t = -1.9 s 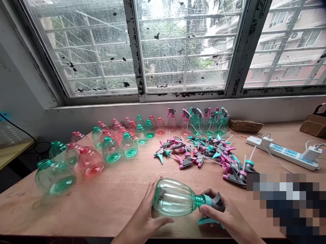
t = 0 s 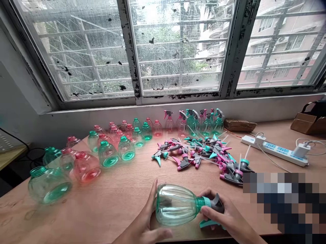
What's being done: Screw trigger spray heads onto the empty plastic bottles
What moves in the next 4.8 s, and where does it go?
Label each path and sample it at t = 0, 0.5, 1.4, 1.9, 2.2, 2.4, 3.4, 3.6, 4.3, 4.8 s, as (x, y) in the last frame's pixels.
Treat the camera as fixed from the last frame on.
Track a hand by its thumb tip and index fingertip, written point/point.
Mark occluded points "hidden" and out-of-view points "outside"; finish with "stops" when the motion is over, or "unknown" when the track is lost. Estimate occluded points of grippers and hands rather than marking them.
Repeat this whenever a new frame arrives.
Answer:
left hand: (169, 229)/(156, 180) (170, 231)/(157, 181) (169, 227)/(158, 180) (169, 226)/(158, 181) (168, 230)/(161, 184) (169, 228)/(159, 183) stops

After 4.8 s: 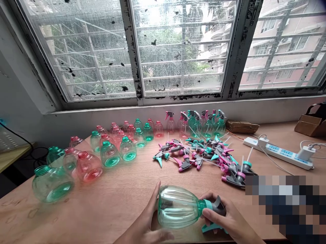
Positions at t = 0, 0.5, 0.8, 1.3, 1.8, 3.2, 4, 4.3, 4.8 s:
left hand: (172, 237)/(160, 182) (171, 238)/(157, 182) (170, 227)/(159, 182) (170, 233)/(159, 182) (170, 231)/(162, 181) (163, 231)/(158, 182) (164, 226)/(161, 183) (167, 231)/(160, 182) (167, 230)/(159, 182)

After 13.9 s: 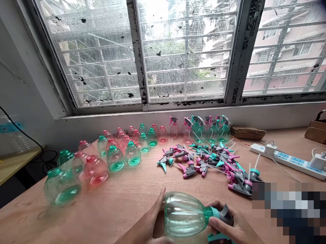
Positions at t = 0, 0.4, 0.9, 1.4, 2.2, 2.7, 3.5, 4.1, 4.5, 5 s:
left hand: outside/(164, 186) (168, 243)/(165, 187) (170, 240)/(164, 187) (169, 237)/(166, 187) (169, 237)/(167, 189) (167, 240)/(167, 191) (166, 243)/(164, 189) (167, 241)/(166, 189) (170, 237)/(167, 189) (172, 236)/(171, 191)

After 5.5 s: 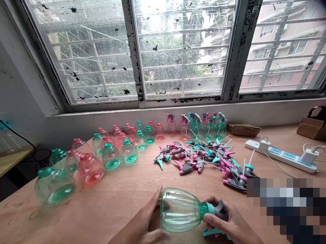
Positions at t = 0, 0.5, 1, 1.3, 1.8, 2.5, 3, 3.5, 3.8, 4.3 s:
left hand: (164, 239)/(163, 185) (163, 240)/(164, 187) (163, 239)/(163, 188) (164, 237)/(160, 184) (165, 230)/(161, 183) (161, 241)/(163, 189) (163, 238)/(162, 188) (161, 239)/(162, 188) (164, 233)/(161, 184) (164, 233)/(162, 184)

